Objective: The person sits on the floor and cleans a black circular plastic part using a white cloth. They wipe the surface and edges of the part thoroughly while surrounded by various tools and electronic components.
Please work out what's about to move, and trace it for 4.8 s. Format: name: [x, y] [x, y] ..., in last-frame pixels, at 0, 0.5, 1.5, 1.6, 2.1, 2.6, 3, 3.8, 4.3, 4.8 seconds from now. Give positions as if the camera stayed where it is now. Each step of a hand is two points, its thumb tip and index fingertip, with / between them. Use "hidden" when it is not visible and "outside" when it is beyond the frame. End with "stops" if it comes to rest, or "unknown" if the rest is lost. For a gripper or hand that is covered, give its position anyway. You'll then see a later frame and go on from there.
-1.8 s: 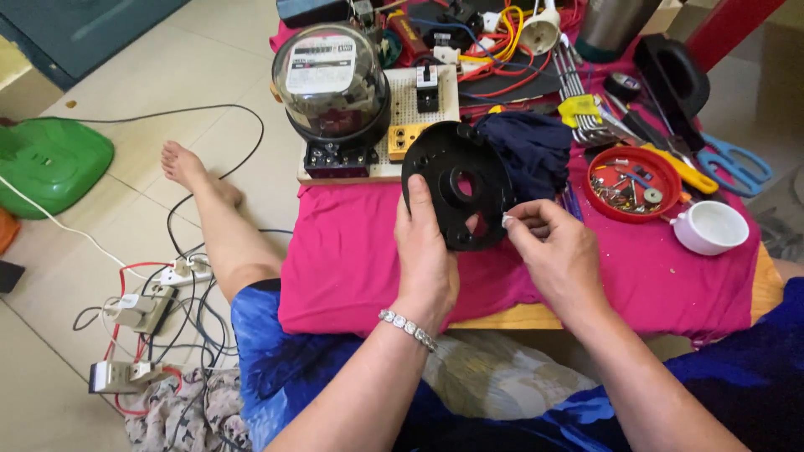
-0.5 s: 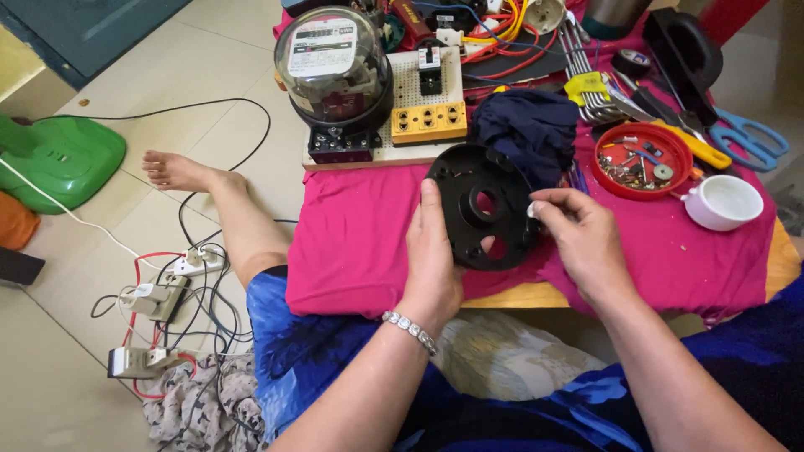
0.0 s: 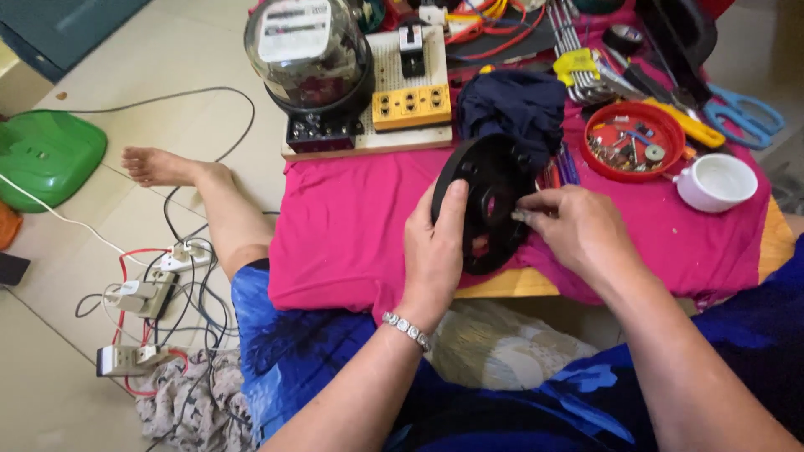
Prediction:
black circular plastic part: [485, 203] [483, 211] [464, 214] [463, 215] [463, 215] [466, 214] [464, 212] [469, 215] stops
small white cloth wad: [520, 216] [515, 209] [505, 199] [506, 206] [485, 194] [492, 200] [487, 191] [484, 187] [481, 186] [465, 167]
left hand: [457, 180]/[457, 177] [442, 172]/[458, 184] [415, 199]/[437, 184] [413, 201]/[433, 184] [420, 196]/[425, 181] [419, 192]/[425, 180] [421, 192]/[423, 179] [428, 196]/[428, 181] [422, 202]/[440, 186] [426, 203]/[444, 185]
right hand: [531, 221]/[523, 208] [521, 213]/[518, 202] [515, 204]/[513, 200] [517, 208]/[515, 203] [495, 209]/[493, 200] [508, 221]/[503, 208] [496, 202]/[495, 193] [498, 200]/[496, 188] [491, 191]/[490, 185] [474, 166]/[476, 164]

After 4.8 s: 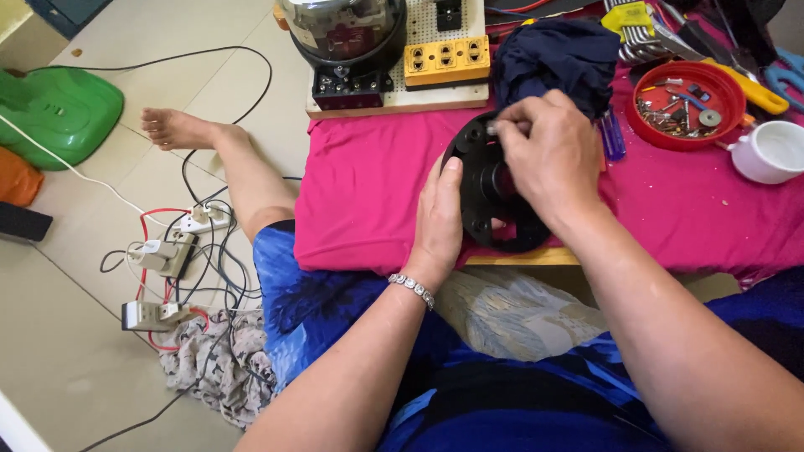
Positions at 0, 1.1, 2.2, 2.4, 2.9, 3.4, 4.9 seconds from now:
black circular plastic part: [496, 183] [496, 187] [495, 191] [502, 184] [503, 184] [504, 184] [498, 202]
small white cloth wad: [492, 128] [486, 140] [469, 163] [509, 123] [509, 124] [527, 119] hidden
left hand: [452, 164]/[470, 147] [447, 163]/[470, 151] [447, 159]/[459, 152] [439, 162]/[467, 158] [441, 161]/[469, 156] [451, 158]/[463, 148] [464, 143]/[463, 154]
right hand: [503, 128]/[504, 125] [492, 141]/[491, 134] [481, 161]/[483, 161] [521, 125]/[525, 124] [519, 122]/[517, 114] [537, 123]/[531, 114] [548, 127]/[529, 121]

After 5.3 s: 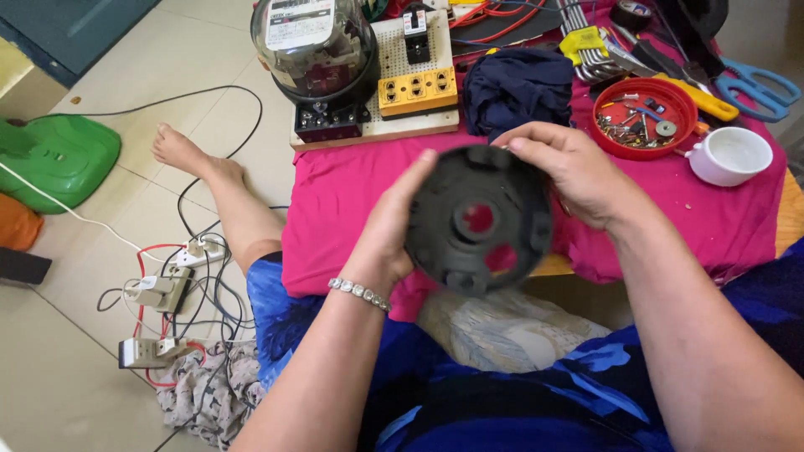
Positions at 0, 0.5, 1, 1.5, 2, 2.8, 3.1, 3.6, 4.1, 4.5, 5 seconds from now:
black circular plastic part: [477, 220] [480, 179] [462, 187] [451, 155] [460, 147] [483, 173] [492, 186] [486, 188] [488, 189] [469, 161] [421, 145]
small white cloth wad: hidden hidden hidden [520, 119] [521, 110] [506, 102] [482, 103] [481, 119] [494, 120] [528, 115] [465, 146]
left hand: [423, 147]/[446, 169] [415, 165]/[419, 166] [409, 160]/[414, 164] [405, 154]/[354, 158] [513, 221]/[474, 123] [483, 179]/[483, 194] [438, 143]/[488, 180] [419, 145]/[459, 148] [418, 146]/[461, 148] [380, 138]/[434, 132] [340, 139]/[388, 124]
right hand: [513, 143]/[498, 138] [524, 130]/[522, 111] [503, 129]/[494, 114] [501, 127]/[508, 97] [502, 121]/[504, 94] [524, 109]/[509, 105] [499, 119]/[488, 105] [492, 130]/[487, 118] [500, 132]/[498, 128] [529, 122]/[528, 120] [471, 159]/[467, 149]

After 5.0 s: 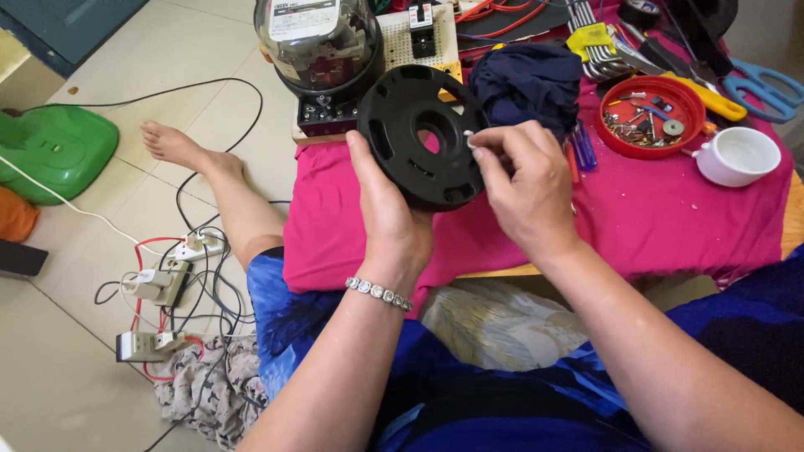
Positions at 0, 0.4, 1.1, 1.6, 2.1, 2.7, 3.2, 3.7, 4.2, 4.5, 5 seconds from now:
black circular plastic part: [426, 138] [437, 140] [469, 193] [475, 205] [491, 195] [496, 197] [494, 192] [462, 164] [473, 176] [478, 174] [485, 171]
small white cloth wad: [471, 139] [485, 133] [448, 134] [456, 145] [483, 126] [515, 130] [514, 133] [470, 145] [471, 136] [486, 132] [508, 124]
left hand: [344, 131]/[392, 117] [359, 123]/[407, 117] [422, 134]/[465, 148] [440, 131]/[465, 157] [441, 133]/[465, 158] [446, 138]/[466, 166] [442, 135]/[461, 162] [411, 131]/[446, 144] [428, 132]/[462, 149] [424, 128]/[455, 141] [423, 137]/[456, 139]
right hand: [476, 153]/[473, 143] [485, 149]/[485, 140] [464, 142]/[456, 135] [462, 141]/[460, 135] [489, 132]/[487, 125] [517, 133]/[517, 129] [520, 135]/[520, 130] [474, 149]/[470, 144] [475, 143]/[473, 140] [492, 141]/[491, 138] [511, 137]/[513, 132]

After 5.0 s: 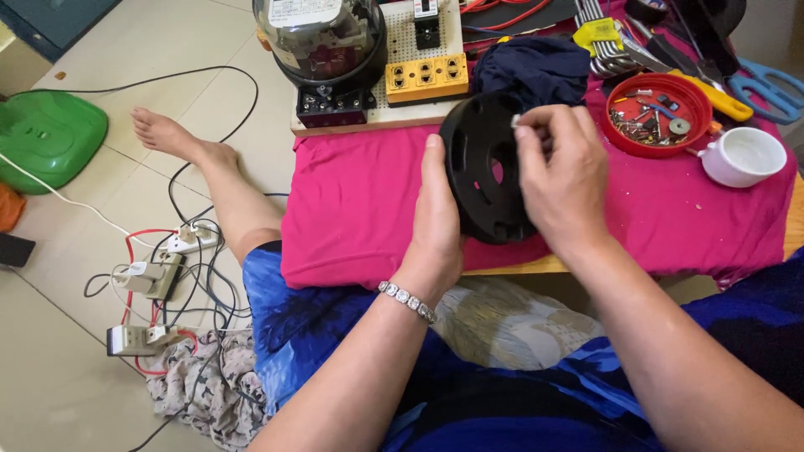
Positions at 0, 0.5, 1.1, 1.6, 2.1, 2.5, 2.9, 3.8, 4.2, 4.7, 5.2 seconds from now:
black circular plastic part: [492, 168] [513, 184] [436, 141] [450, 144] [494, 201] [481, 200] [464, 155] [429, 150] [411, 138] [408, 136] [419, 129]
small white cloth wad: [516, 121] [543, 112] [442, 157] [437, 167] [483, 142] hidden hidden [478, 163] [443, 176] [456, 173] [463, 170]
left hand: [431, 132]/[462, 135] [453, 131]/[483, 149] [367, 135]/[414, 129] [380, 130]/[436, 136] [447, 142]/[482, 167] [433, 134]/[476, 155] [408, 115]/[454, 137] [371, 114]/[402, 122] [364, 110]/[386, 114] [365, 118]/[383, 120] [392, 123]/[405, 130]
right hand: [520, 135]/[521, 129] [550, 120]/[551, 118] [449, 170]/[447, 167] [440, 172]/[438, 169] [492, 137]/[489, 141] [464, 154]/[463, 152] [433, 185]/[435, 179] [486, 163]/[485, 159] [450, 181]/[446, 175] [461, 182]/[467, 172] [469, 179]/[471, 173]

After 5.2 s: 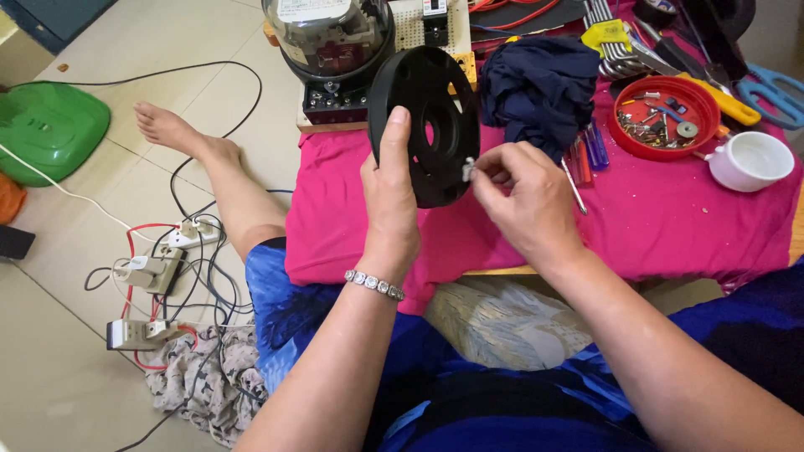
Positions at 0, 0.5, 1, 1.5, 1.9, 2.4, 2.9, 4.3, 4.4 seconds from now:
black circular plastic part: [426, 127] [433, 132] [450, 140] [433, 141] [425, 142] [468, 168] [475, 150] [488, 135] [489, 131]
small white cloth wad: [469, 168] [482, 165] [496, 162] [483, 159] [462, 173] [472, 159] hidden hidden hidden
left hand: [399, 119]/[411, 127] [408, 122]/[421, 132] [434, 122]/[445, 144] [394, 116]/[416, 124] [377, 119]/[396, 119] [420, 123]/[446, 129] [462, 122]/[469, 170] [496, 153]/[476, 180] [496, 154]/[473, 179]
right hand: [475, 177]/[477, 172] [490, 176]/[491, 169] [501, 172]/[504, 167] [490, 171]/[490, 163] [467, 184]/[468, 178] [479, 168]/[480, 163] [496, 154]/[497, 145] [493, 174]/[474, 175] [485, 175]/[473, 174]

